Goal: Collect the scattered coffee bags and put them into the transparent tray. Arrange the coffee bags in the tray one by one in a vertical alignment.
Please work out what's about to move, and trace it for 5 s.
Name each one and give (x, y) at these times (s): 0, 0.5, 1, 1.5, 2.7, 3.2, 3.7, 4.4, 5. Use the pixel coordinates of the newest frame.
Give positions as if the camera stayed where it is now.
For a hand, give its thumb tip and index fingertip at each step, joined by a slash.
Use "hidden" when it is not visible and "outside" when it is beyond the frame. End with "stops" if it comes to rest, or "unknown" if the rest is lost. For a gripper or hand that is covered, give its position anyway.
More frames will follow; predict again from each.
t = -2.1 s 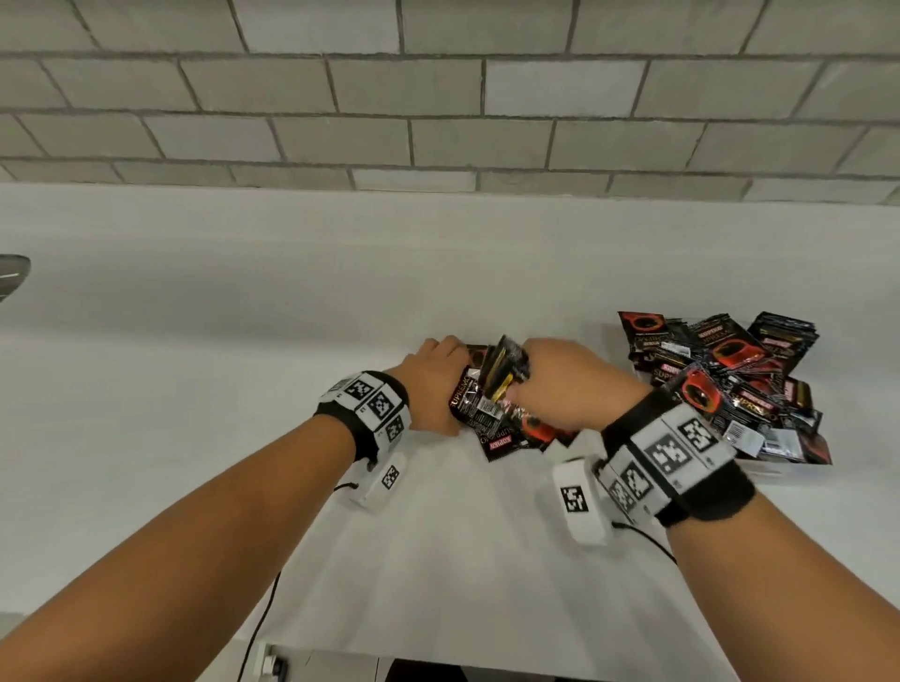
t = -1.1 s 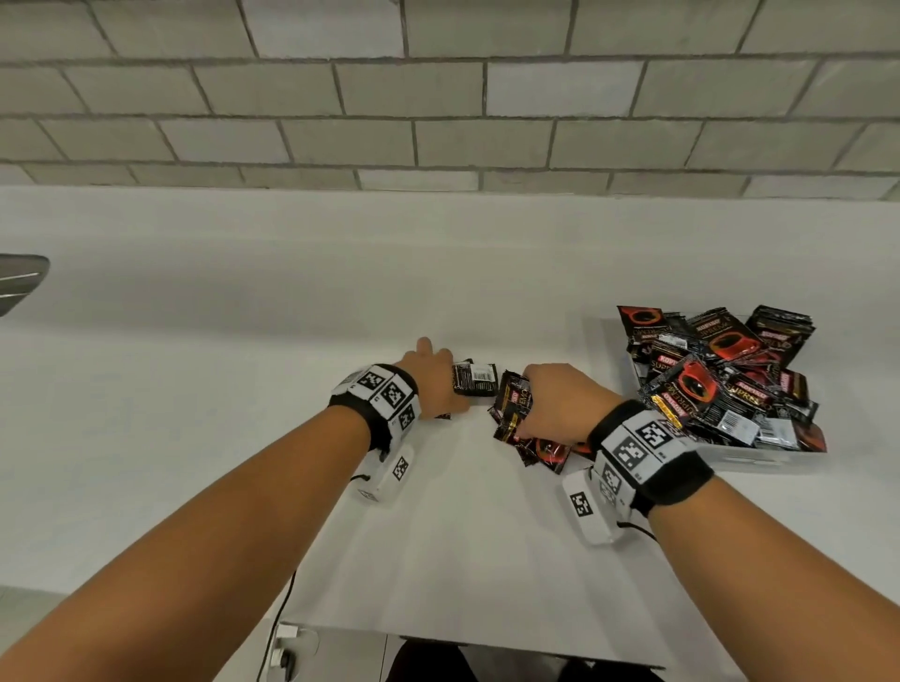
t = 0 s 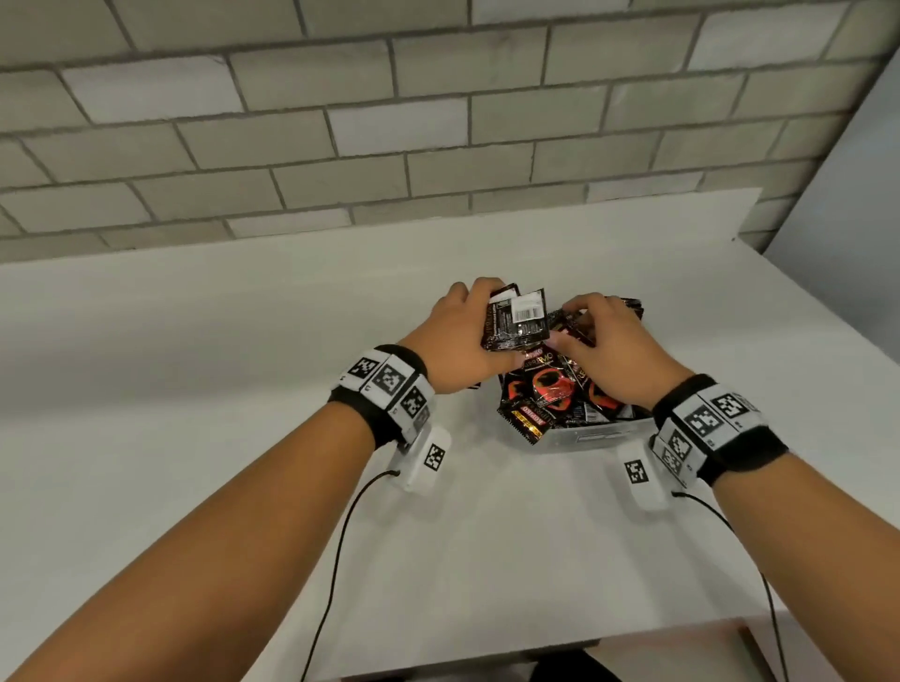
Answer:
transparent tray of coffee bags: (574, 398) (574, 398) (550, 396) (455, 436) (438, 439) stops
small bunch of black coffee bags: (515, 321) (576, 341) (553, 350) (553, 350) hidden hidden hidden hidden hidden
left hand: (519, 359)/(507, 290) (590, 384)/(563, 301) (522, 463)/(522, 328) (426, 515)/(409, 367) (456, 481)/(421, 355) (458, 439)/(442, 354) (449, 449)/(433, 361) (456, 464)/(434, 362) (452, 467)/(440, 376)
right hand: (548, 336)/(565, 311) (673, 349)/(674, 341) (650, 382)/(628, 375) (530, 403)/(536, 395) (453, 428)/(472, 407) (485, 431)/(479, 406) (464, 441)/(467, 394) (452, 496)/(438, 434) (498, 454)/(481, 421)

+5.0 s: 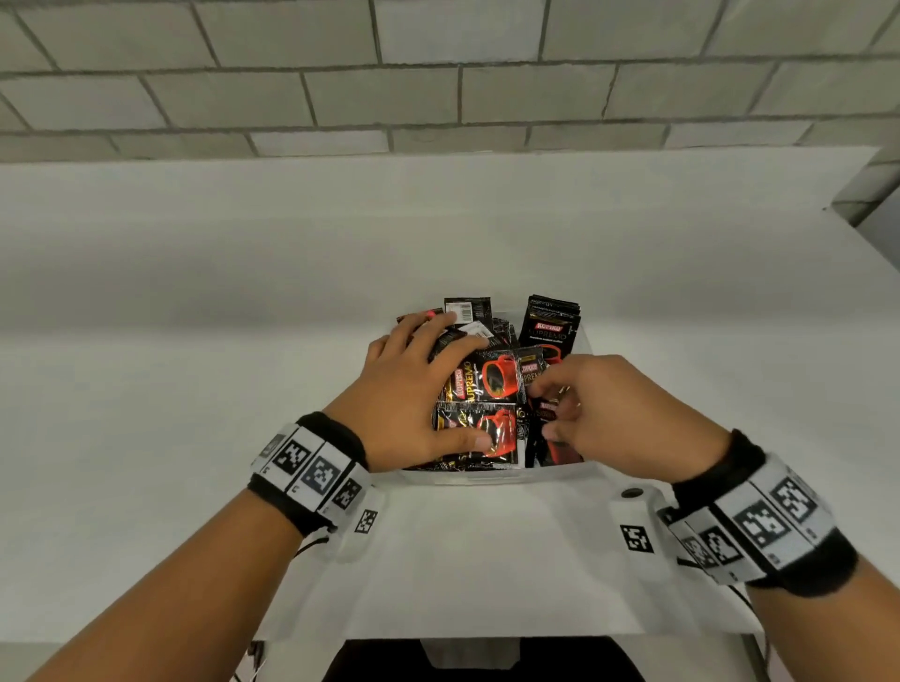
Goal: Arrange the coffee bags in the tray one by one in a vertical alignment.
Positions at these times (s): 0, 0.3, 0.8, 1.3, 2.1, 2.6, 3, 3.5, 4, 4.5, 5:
large handful of coffee bags: hidden hidden hidden (550, 426) (548, 412) (574, 392) (599, 356) (565, 301) (469, 306) (452, 333) (438, 310)
black and red coffee bag: hidden hidden hidden hidden hidden hidden hidden hidden hidden (541, 382) (562, 307)
left hand: (492, 440)/(484, 337) (485, 463)/(476, 356) (476, 439)/(492, 362) (474, 433)/(506, 380) (471, 433)/(498, 372) (469, 436)/(498, 380) (471, 438)/(504, 371) (470, 389)/(469, 343) (490, 313)/(457, 264) (453, 333)/(452, 286) (439, 309)/(430, 269)
right hand: (542, 430)/(525, 391) (553, 449)/(518, 407) (567, 465)/(511, 357) (552, 482)/(526, 373) (523, 442)/(523, 395) (565, 404)/(571, 376) (599, 373)/(601, 350) (569, 324)/(575, 293) (454, 365)/(462, 295) (543, 368)/(539, 338) (573, 316)/(578, 304)

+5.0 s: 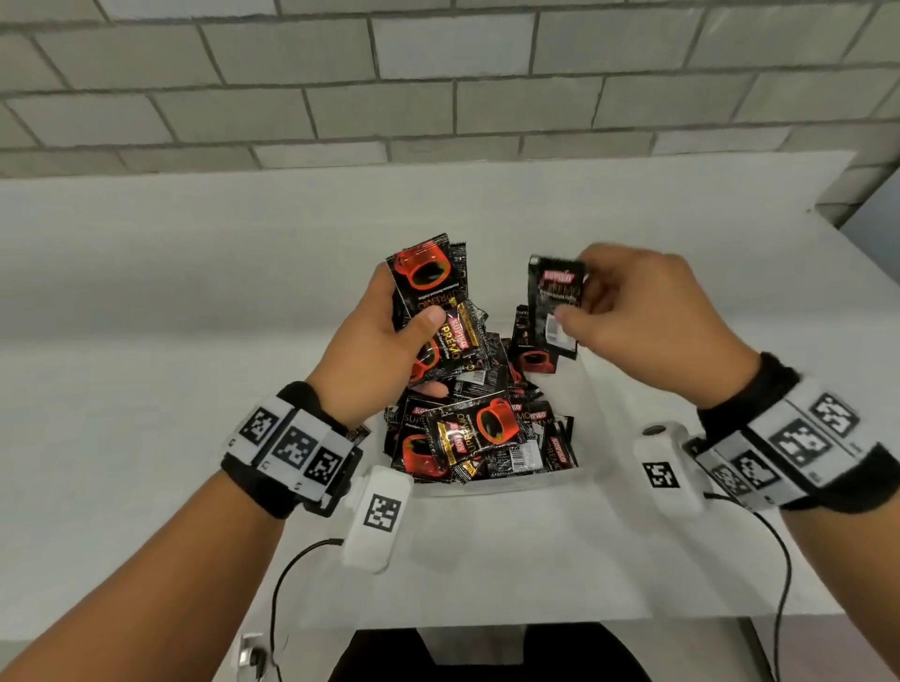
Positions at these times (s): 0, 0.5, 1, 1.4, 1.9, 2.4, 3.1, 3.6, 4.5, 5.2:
large handful of coffee bags: (437, 309) (457, 310) (307, 406) (339, 458) (297, 432) (414, 317) (468, 306) (429, 302) (431, 320) (453, 310)
black and red coffee bag: (555, 304) (464, 343) hidden hidden hidden hidden hidden hidden hidden hidden
black and red coffee bag: hidden hidden hidden hidden hidden (427, 330) (520, 305) (579, 315) (536, 345) hidden
black and red coffee bag: hidden hidden hidden hidden hidden hidden hidden (435, 343) (434, 361) (467, 351)
left hand: (438, 308)/(429, 270) (463, 316)/(462, 277) (300, 407)/(330, 360) (339, 471)/(343, 435) (295, 441)/(311, 405) (411, 336)/(417, 282) (477, 332)/(473, 277) (428, 321)/(423, 272) (432, 340)/(427, 292) (469, 316)/(460, 287)
right hand: (566, 313)/(570, 301) (481, 320)/(462, 304) (504, 302)/(512, 286) (544, 412)/(540, 395) (545, 435)/(531, 402) (490, 306)/(499, 288) (515, 315)/(514, 296) (577, 309)/(552, 273) (545, 349)/(553, 320) (481, 356)/(513, 338)

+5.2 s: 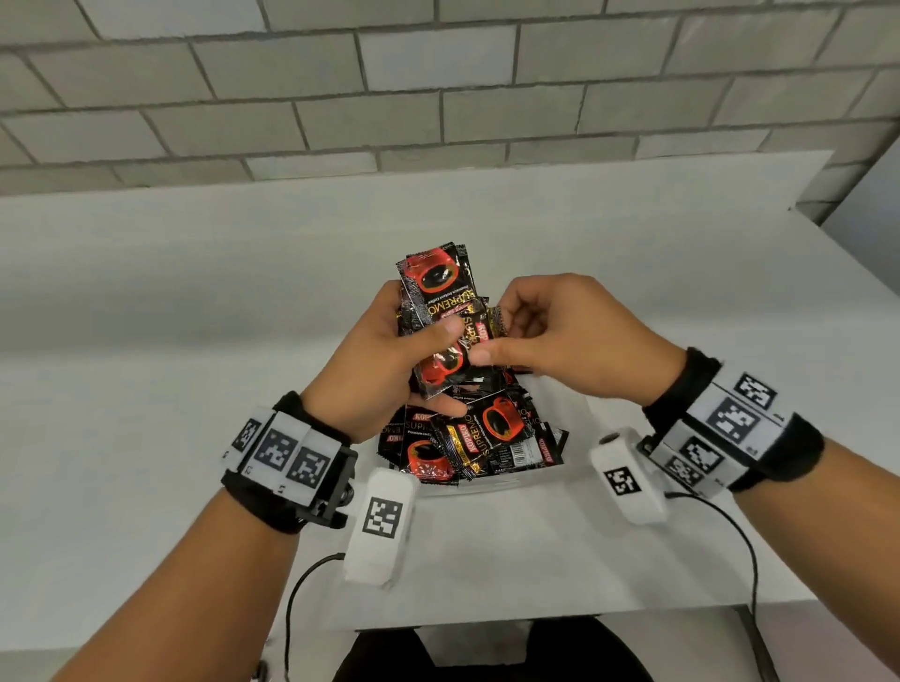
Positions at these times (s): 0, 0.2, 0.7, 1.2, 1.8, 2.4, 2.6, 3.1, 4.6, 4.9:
large handful of coffee bags: (442, 312) (431, 315) (382, 320) (399, 333) (444, 344) (421, 338) stops
black and red coffee bag: (456, 352) (472, 350) (536, 342) (527, 352) (528, 359) hidden hidden hidden hidden hidden
black and red coffee bag: hidden hidden hidden hidden hidden hidden (525, 399) (564, 363) (533, 356) (531, 353)
black and red coffee bag: hidden hidden (390, 349) (402, 362) (445, 378) (420, 371) stops
left hand: (456, 317)/(448, 290) (427, 299)/(433, 275) (373, 303)/(376, 278) (389, 313)/(393, 292) (443, 326)/(444, 303) (414, 325)/(412, 303) stops
right hand: (469, 356)/(501, 338) (491, 355)/(493, 332) (553, 331)/(546, 318) (538, 347)/(538, 330) (485, 310)/(493, 297) (509, 374)/(523, 366) (507, 395)/(512, 364) (558, 359)/(555, 342) (533, 352)/(534, 332) (533, 359)/(541, 322)

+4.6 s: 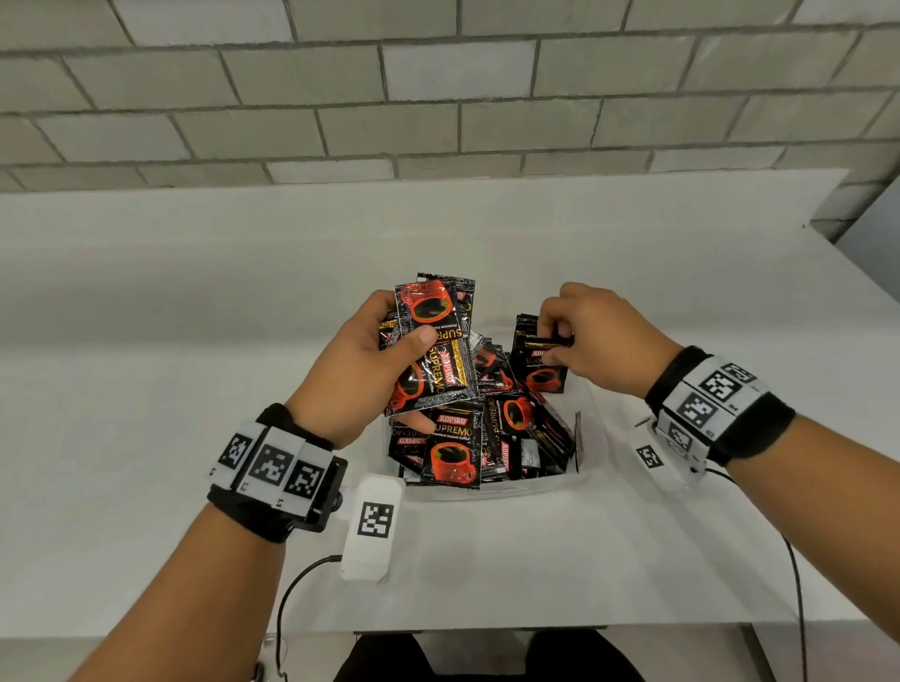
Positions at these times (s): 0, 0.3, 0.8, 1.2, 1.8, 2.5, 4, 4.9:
large handful of coffee bags: (432, 343) (432, 342) (432, 345) (425, 345) (426, 344) (422, 340) (429, 345) (456, 341)
black and red coffee bag: hidden hidden (552, 399) (541, 399) (538, 365) hidden hidden hidden
black and red coffee bag: hidden hidden hidden hidden hidden (536, 390) (538, 356) hidden
black and red coffee bag: (429, 375) (429, 374) (429, 379) (423, 379) (424, 377) (421, 373) (428, 375) (458, 382)
black and red coffee bag: hidden hidden hidden hidden hidden hidden (426, 314) (445, 316)
left hand: (430, 330)/(427, 307) (430, 329)/(428, 308) (429, 333)/(427, 312) (421, 332)/(419, 311) (422, 330)/(420, 308) (419, 328)/(418, 306) (426, 332)/(425, 310) (452, 336)/(459, 308)
right hand: (545, 361)/(546, 341) (544, 367)/(554, 331) (545, 378)/(538, 375) (555, 405)/(535, 405) (581, 351)/(547, 358) (544, 389)/(551, 378) (534, 354)/(517, 316) (465, 389)/(496, 313)

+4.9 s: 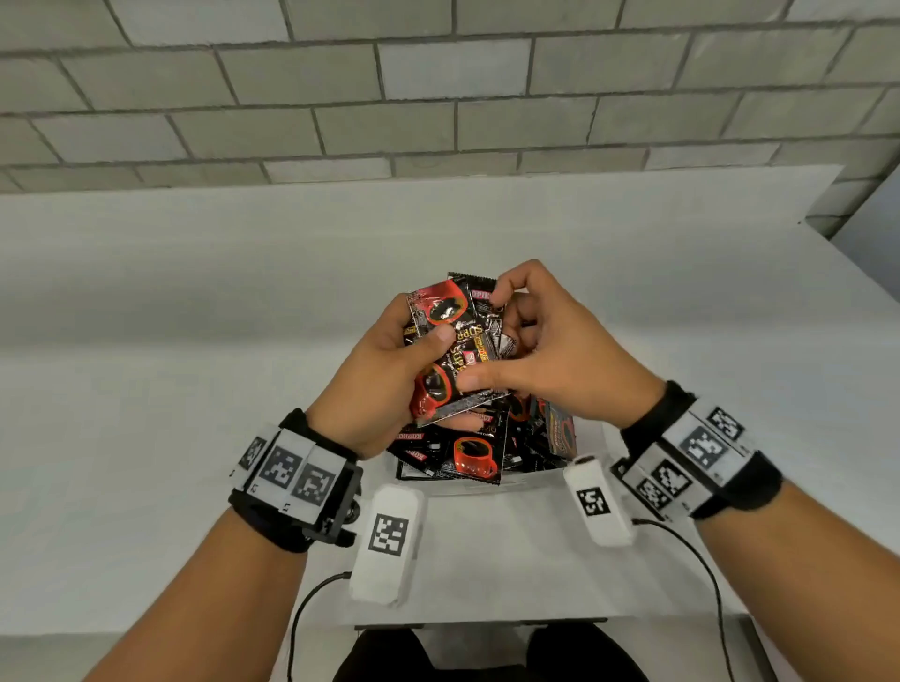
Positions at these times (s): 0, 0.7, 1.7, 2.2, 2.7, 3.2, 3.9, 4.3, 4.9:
large handful of coffee bags: (453, 337) (411, 340) (446, 350) (438, 365) (434, 346) (415, 338) (436, 338) (415, 340) (414, 344)
black and red coffee bag: (454, 377) (545, 349) (542, 359) hidden hidden hidden hidden hidden hidden
black and red coffee bag: (442, 312) (404, 335) (446, 350) (484, 389) (499, 358) (526, 297) hidden hidden hidden
black and red coffee bag: hidden hidden hidden hidden hidden hidden (491, 366) (541, 315) (541, 362)
left hand: (448, 332)/(455, 304) (402, 335)/(399, 312) (441, 355)/(435, 323) (463, 374)/(454, 334) (444, 350)/(437, 315) (414, 340)/(396, 306) (460, 346)/(438, 306) (408, 343)/(393, 309) (405, 346)/(391, 310)
right hand: (461, 384)/(492, 309) (562, 338)/(551, 324) (541, 325)/(549, 318) (492, 367)/(479, 337) (512, 319)/(480, 274) (551, 323)/(563, 311) (481, 353)/(483, 311) (562, 311)/(568, 280) (561, 361)/(556, 343)

